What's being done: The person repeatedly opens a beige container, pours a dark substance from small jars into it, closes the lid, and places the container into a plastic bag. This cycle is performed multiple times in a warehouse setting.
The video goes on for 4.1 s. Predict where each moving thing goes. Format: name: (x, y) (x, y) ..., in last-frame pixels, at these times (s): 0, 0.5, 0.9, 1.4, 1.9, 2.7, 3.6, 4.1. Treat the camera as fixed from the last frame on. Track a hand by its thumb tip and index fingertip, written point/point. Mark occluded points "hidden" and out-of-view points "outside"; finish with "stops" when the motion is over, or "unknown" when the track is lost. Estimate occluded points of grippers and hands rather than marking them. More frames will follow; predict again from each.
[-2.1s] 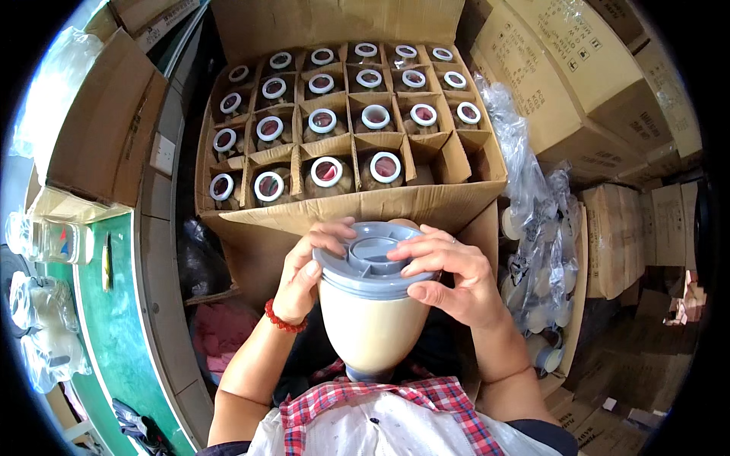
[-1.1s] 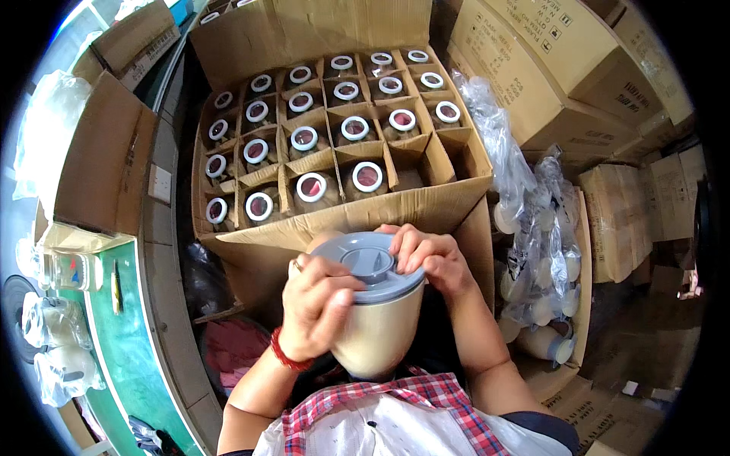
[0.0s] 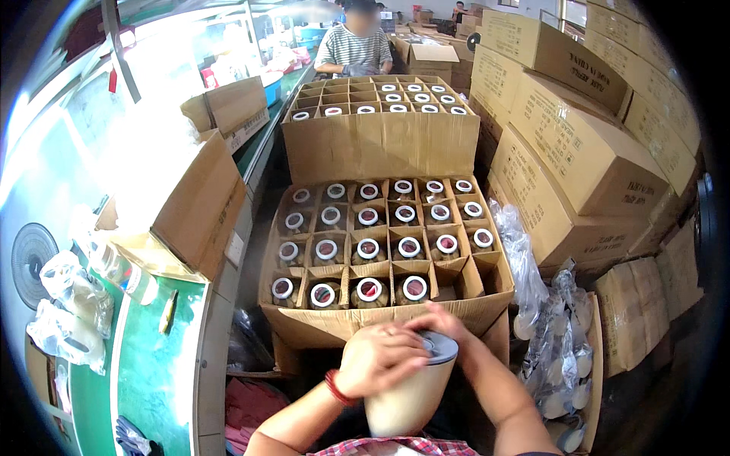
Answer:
beige flask body: (404, 399) (415, 405) (397, 392) (380, 395) (404, 394) (389, 392) (385, 454) hidden
gray screw-on lid: (427, 345) (424, 337) (407, 344) (355, 344) (399, 354) (382, 361) (399, 403) (380, 434)
left hand: (420, 364)/(417, 363) (448, 360)/(443, 353) (369, 331)/(383, 343) (333, 333)/(342, 347) (393, 363)/(397, 365) (338, 345)/(353, 355) (398, 362)/(414, 362) (387, 372)/(401, 368)
right hand: (427, 302)/(398, 330) (413, 294)/(381, 320) (450, 307)/(424, 325) (414, 343)/(409, 343) (427, 324)/(397, 331) (417, 340)/(406, 333) (437, 420)/(415, 396) (419, 453)/(432, 430)

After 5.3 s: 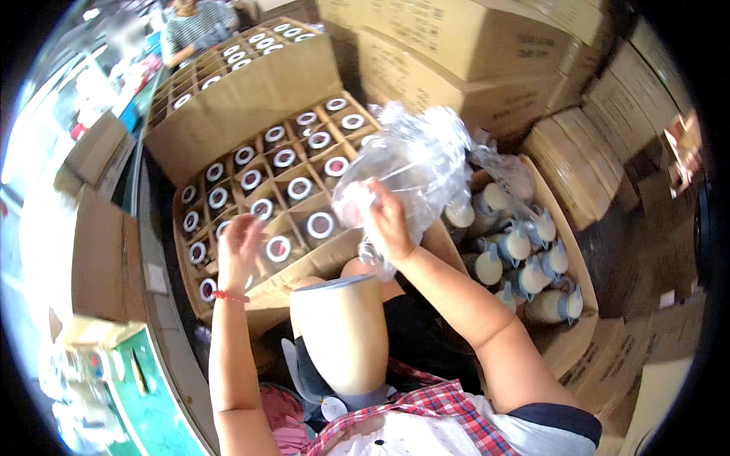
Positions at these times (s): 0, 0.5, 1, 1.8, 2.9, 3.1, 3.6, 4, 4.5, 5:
beige flask body: (342, 337) (342, 337) (342, 337) (344, 352) (143, 422) outside stops
clear plastic bag: (405, 182) (284, 216) (307, 246) (321, 289) (134, 425) outside stops
beige flask body: (551, 306) (551, 306) (551, 306) (551, 306) hidden hidden (475, 231) (325, 369) (346, 359) (350, 337)
gray screw-on lid: hidden hidden hidden hidden hidden hidden hidden (285, 334) (319, 312) (332, 285)
left hand: (256, 222)/(258, 219) (256, 239)/(253, 234) (283, 309)/(275, 287) (284, 350)/(279, 347) outside outside (99, 437)/(99, 450) (280, 359)/(263, 331) (278, 299)/(320, 282) (326, 326)/(332, 266)
right hand: (354, 198)/(350, 197) (312, 213)/(309, 197) (364, 273)/(374, 275) (395, 354)/(396, 347) (551, 249)/(554, 240) (557, 242)/(558, 229) (572, 226)/(558, 200) (372, 328)/(365, 302) (345, 320)/(319, 306) (321, 231)/(307, 242)

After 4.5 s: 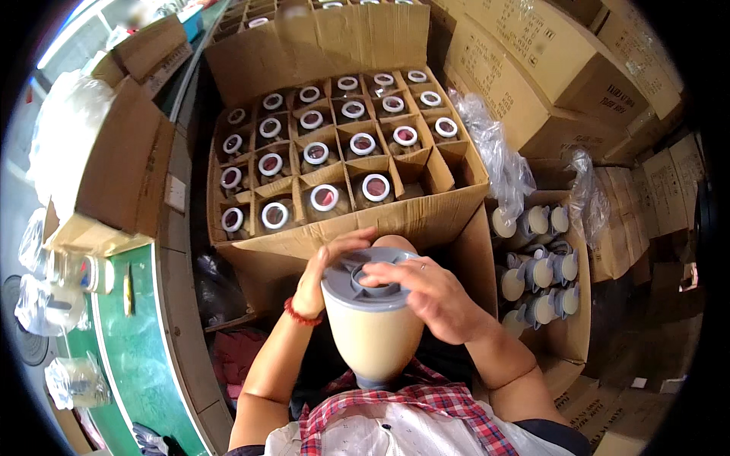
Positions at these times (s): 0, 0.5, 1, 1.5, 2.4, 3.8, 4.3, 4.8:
beige flask body: (374, 334) (390, 308) (391, 310) (376, 303) stops
gray screw-on lid: (372, 278) (393, 253) (390, 249) (380, 243) (380, 243) (342, 159) (303, 172) (291, 145)
silvery glass flask liner: (446, 129) (446, 129) (446, 129) (446, 129) (446, 129) (446, 129) (442, 130) (436, 100)
left hand: (322, 251)/(368, 245) (387, 298)/(405, 233) (394, 310)/(388, 242) (304, 211)/(323, 191) (317, 239)/(326, 185) (339, 172)/(334, 167) (293, 191)/(310, 187) (319, 153)/(349, 148)
right hand: (401, 295)/(370, 272) (383, 192)/(360, 199) (360, 199)/(328, 215) (400, 193)/(376, 200) (394, 163)/(367, 178) (357, 185)/(366, 121) (442, 143)/(445, 132) (440, 113)/(445, 104)

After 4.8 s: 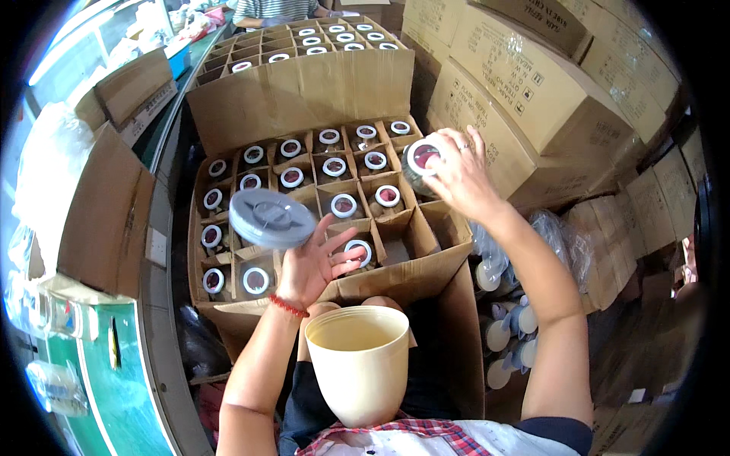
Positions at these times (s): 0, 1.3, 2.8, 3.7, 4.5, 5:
beige flask body: (359, 370) (359, 370) (360, 381) (368, 387) (362, 383) (379, 384)
gray screw-on lid: (273, 218) (248, 276) (346, 317) (356, 335) (358, 325) (373, 329)
silvery glass flask liner: (423, 165) (350, 298) (354, 347) hidden hidden hidden
left hand: (301, 224)/(332, 215) (281, 283)/(309, 263) (297, 323)/(325, 306) (318, 348)/(337, 339) (306, 326)/(329, 334) (356, 357)/(358, 346)
right hand: (428, 179)/(433, 169) (365, 267)/(347, 249) (395, 322)/(379, 319) (412, 340)/(394, 336) (400, 328)/(381, 329) (413, 305)/(407, 326)

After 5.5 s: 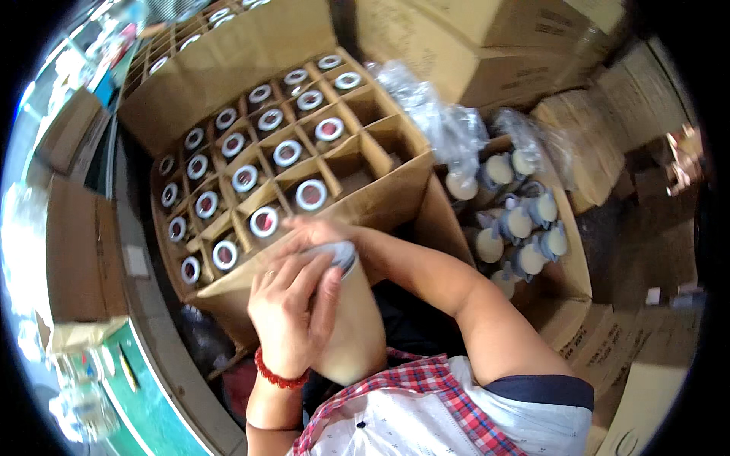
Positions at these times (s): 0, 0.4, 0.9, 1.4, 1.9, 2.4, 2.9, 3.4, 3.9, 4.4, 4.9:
beige flask body: (348, 333) (333, 329) (343, 333) (357, 332) (359, 333) (347, 322) (334, 338) (335, 339) (362, 329) (352, 329) (351, 361)
gray screw-on lid: (325, 260) (304, 280) (323, 279) (345, 269) (340, 265) (329, 269) (305, 285) (307, 285) (333, 266) (327, 271) (329, 302)
left hand: (328, 281)/(324, 265) (250, 287)/(275, 293) (281, 291)/(300, 291) (332, 294)/(338, 284) (346, 286)/(344, 267) (283, 289)/(300, 287) (251, 296)/(275, 302) (271, 311)/(289, 312) (342, 304)/(339, 286) (312, 304)/(312, 279) (260, 319)/(290, 326)
right hand: (290, 218)/(273, 261) (338, 236)/(330, 243) (358, 249)/(339, 248) (327, 218)/(306, 256) (315, 217)/(298, 253) (344, 210)/(328, 244) (357, 246)/(344, 249) (342, 243)/(328, 255) (292, 228)/(272, 266) (311, 217)/(296, 241) (343, 290)/(318, 300)

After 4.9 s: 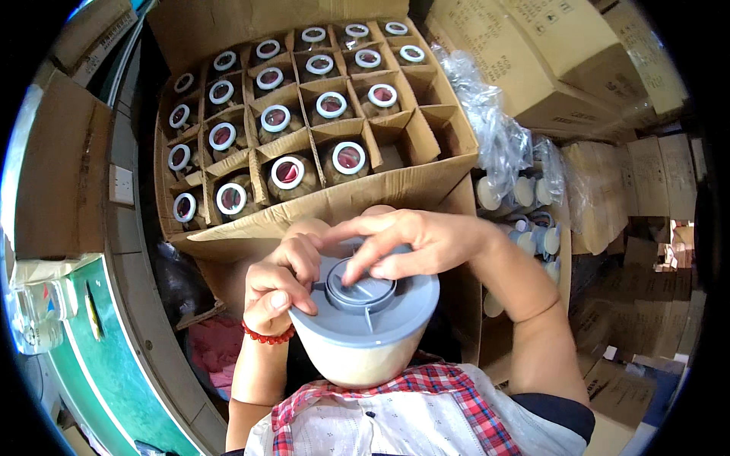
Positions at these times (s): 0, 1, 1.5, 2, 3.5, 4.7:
beige flask body: (363, 353) (370, 321) (309, 296) (396, 321) (368, 321) (74, 395)
gray screw-on lid: (363, 288) (360, 268) (285, 240) (389, 248) hidden hidden
clear plastic bag: (550, 169) (550, 169) (538, 171) (521, 123) (339, 251) (66, 392)
left hand: (282, 300)/(312, 309) (278, 298)/(295, 279) (232, 241)/(256, 259) (476, 176)/(461, 116) (367, 379)/(391, 361) unknown
right hand: (381, 279)/(351, 285) (508, 201)/(513, 180) (560, 214)/(566, 221) (489, 161)/(497, 142) (424, 382)/(421, 380) (585, 296)/(587, 279)

